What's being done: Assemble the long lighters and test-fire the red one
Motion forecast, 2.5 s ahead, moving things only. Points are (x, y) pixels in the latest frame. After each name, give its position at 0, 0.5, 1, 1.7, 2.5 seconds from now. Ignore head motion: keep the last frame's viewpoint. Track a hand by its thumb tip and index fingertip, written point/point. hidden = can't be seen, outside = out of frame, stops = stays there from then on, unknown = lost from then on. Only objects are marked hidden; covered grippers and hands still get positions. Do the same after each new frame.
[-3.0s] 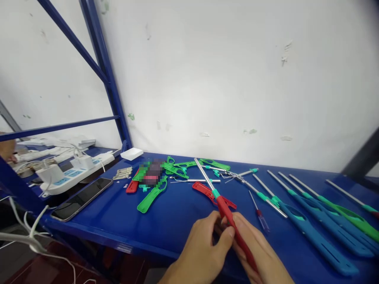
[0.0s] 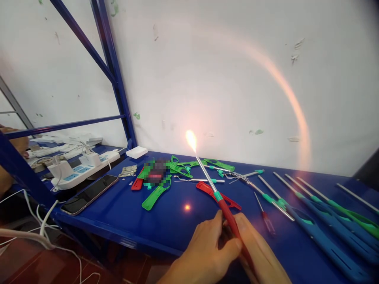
red long-nozzle lighter: (226, 210) (226, 212) (231, 213) (315, 211) (306, 206)
left hand: (240, 243)/(240, 232) (243, 241)/(241, 234) (241, 230)/(242, 230) (240, 224)/(238, 226) (235, 233)/(244, 245)
right hand: (229, 244)/(224, 219) (230, 240)/(225, 216) (240, 222)/(224, 213) (316, 224)/(321, 212) (230, 194)/(228, 181)

